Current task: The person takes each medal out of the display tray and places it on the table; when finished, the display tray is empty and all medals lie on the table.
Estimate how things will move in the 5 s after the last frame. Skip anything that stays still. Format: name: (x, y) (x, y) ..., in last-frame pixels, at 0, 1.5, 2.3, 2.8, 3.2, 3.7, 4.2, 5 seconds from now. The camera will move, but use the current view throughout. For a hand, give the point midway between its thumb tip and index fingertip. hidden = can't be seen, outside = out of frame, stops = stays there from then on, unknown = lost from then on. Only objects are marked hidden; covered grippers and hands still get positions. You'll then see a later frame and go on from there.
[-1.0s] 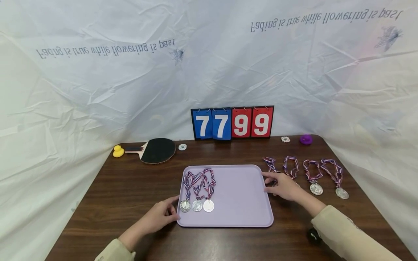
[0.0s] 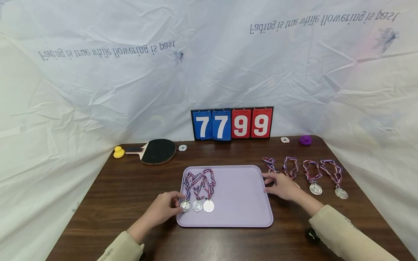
silver medal with striped ribbon: (185, 207) (184, 205) (175, 190) (165, 181) (162, 187) (164, 195) (165, 199) (164, 208)
left hand: (184, 207) (180, 207) (171, 192) (160, 183) (157, 189) (160, 196) (161, 200) (163, 201)

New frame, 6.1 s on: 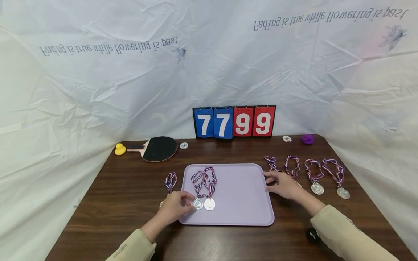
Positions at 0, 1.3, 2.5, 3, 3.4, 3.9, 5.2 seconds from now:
silver medal with striped ribbon: (199, 204) (196, 202) (173, 179) (155, 178) (151, 189) (147, 200) hidden
left hand: (195, 206) (194, 204) (170, 181) (152, 179) (148, 190) (144, 202) (166, 198)

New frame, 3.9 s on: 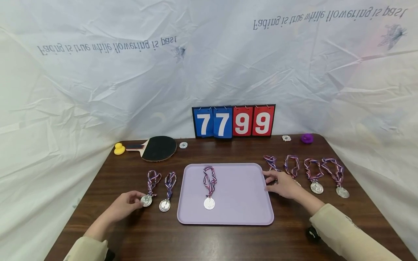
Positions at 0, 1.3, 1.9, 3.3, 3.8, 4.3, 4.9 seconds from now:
silver medal with striped ribbon: (209, 203) (209, 203) (209, 203) (209, 205) (209, 205) (203, 197) (186, 185)
left hand: (144, 202) (166, 198) (199, 203) (205, 206) (205, 204) (199, 197) (182, 185)

